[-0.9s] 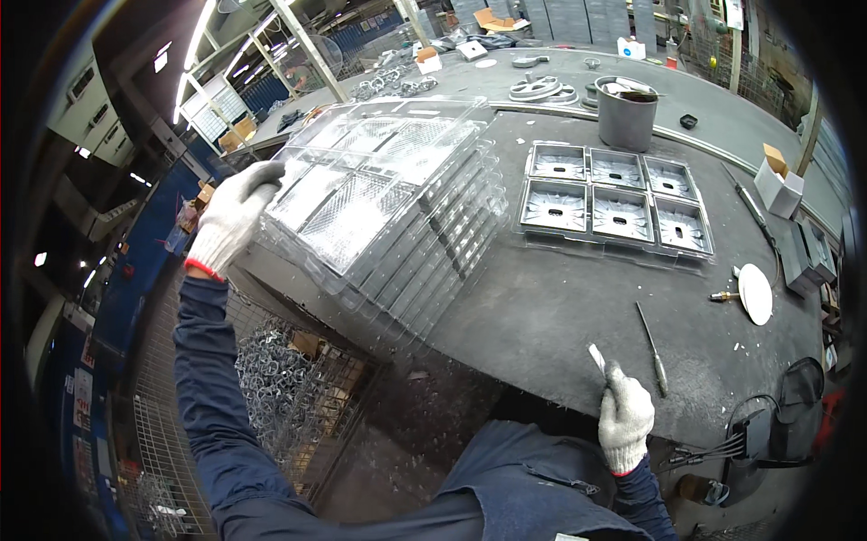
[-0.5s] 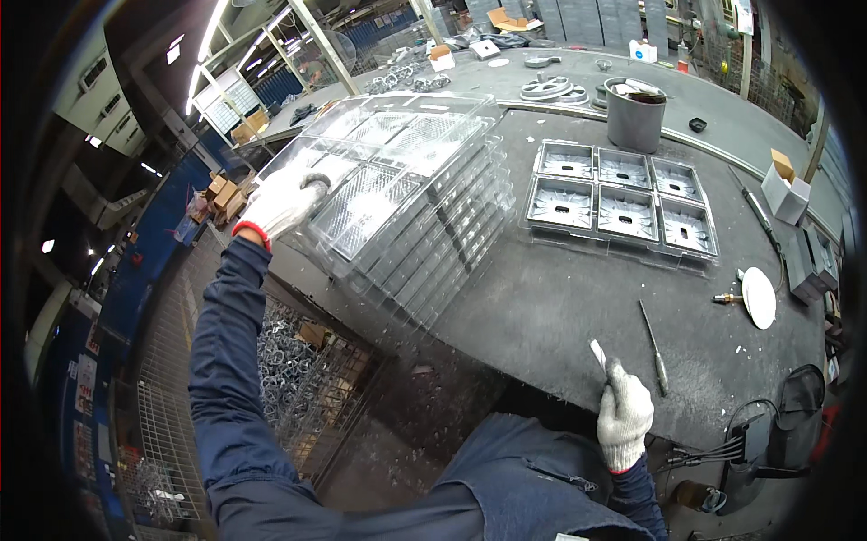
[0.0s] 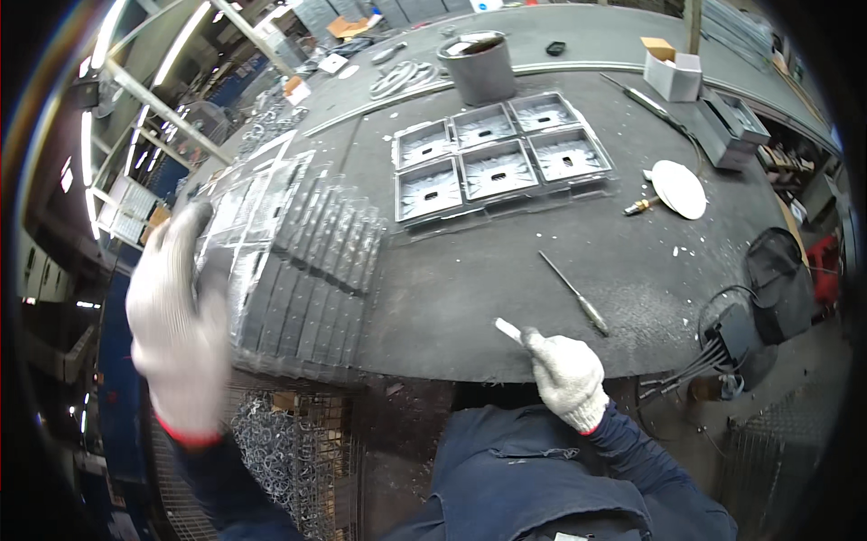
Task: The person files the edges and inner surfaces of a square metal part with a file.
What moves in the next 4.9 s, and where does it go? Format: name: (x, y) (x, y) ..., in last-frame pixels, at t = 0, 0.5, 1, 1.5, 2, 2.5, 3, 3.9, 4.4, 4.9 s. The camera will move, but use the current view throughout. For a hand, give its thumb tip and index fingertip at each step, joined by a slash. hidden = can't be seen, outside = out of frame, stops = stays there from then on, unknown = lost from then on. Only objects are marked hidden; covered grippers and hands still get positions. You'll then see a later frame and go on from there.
square gray metal part: (496, 172) (487, 169) (489, 147) (419, 296) (434, 320) (434, 323) (422, 322) (448, 339) (428, 316) (430, 317)
white tape-wrapped scraper: (518, 335) (510, 346) (515, 339) (527, 314) (544, 304) stops
left hand: (220, 259)/(211, 209) (534, 158)/(509, 171) (487, 131)/(482, 141) (361, 290)/(373, 279) (420, 298)/(421, 296) (417, 300)/(418, 293) (451, 365)/(387, 327) (416, 329)/(382, 287) (428, 298)/(418, 252) (428, 296)/(420, 254)
right hand: (540, 356)/(528, 330) (534, 369)/(521, 333) (539, 363)/(525, 330) (545, 338)/(535, 310) (592, 316)/(590, 289) (589, 316)/(587, 289) (590, 315)/(585, 288) (492, 329)/(491, 307) (584, 330)/(584, 300) (556, 336)/(552, 298)

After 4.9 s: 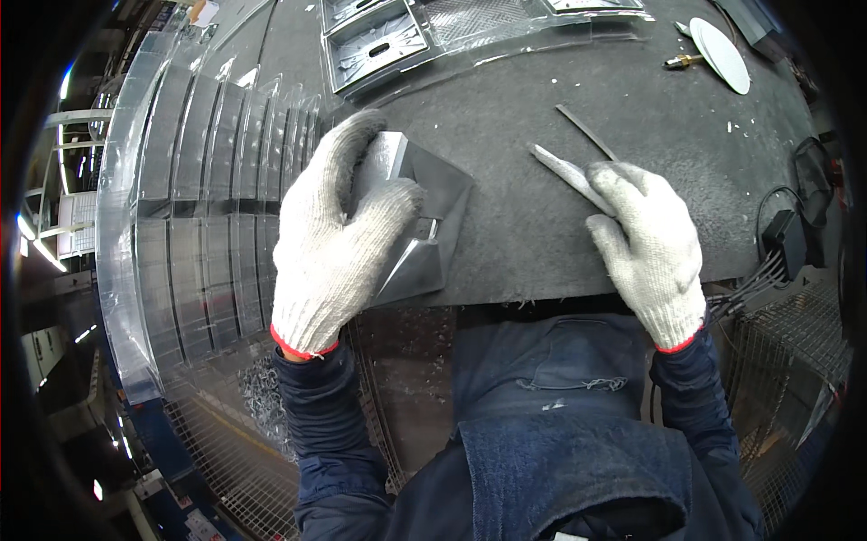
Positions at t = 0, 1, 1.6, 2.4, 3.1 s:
white tape-wrapped scraper: (572, 176) (534, 197) (543, 196) stops
thin metal hand file: (606, 151) (606, 151) (564, 247) (469, 248) (461, 244)
left hand: (403, 189)/(378, 123) (398, 182)/(367, 120) (449, 195)/(408, 117) stops
right hand: (601, 225)/(597, 171) (573, 223)/(559, 197) (599, 271)/(589, 247) (524, 289)/(504, 254) (514, 288)/(496, 249)

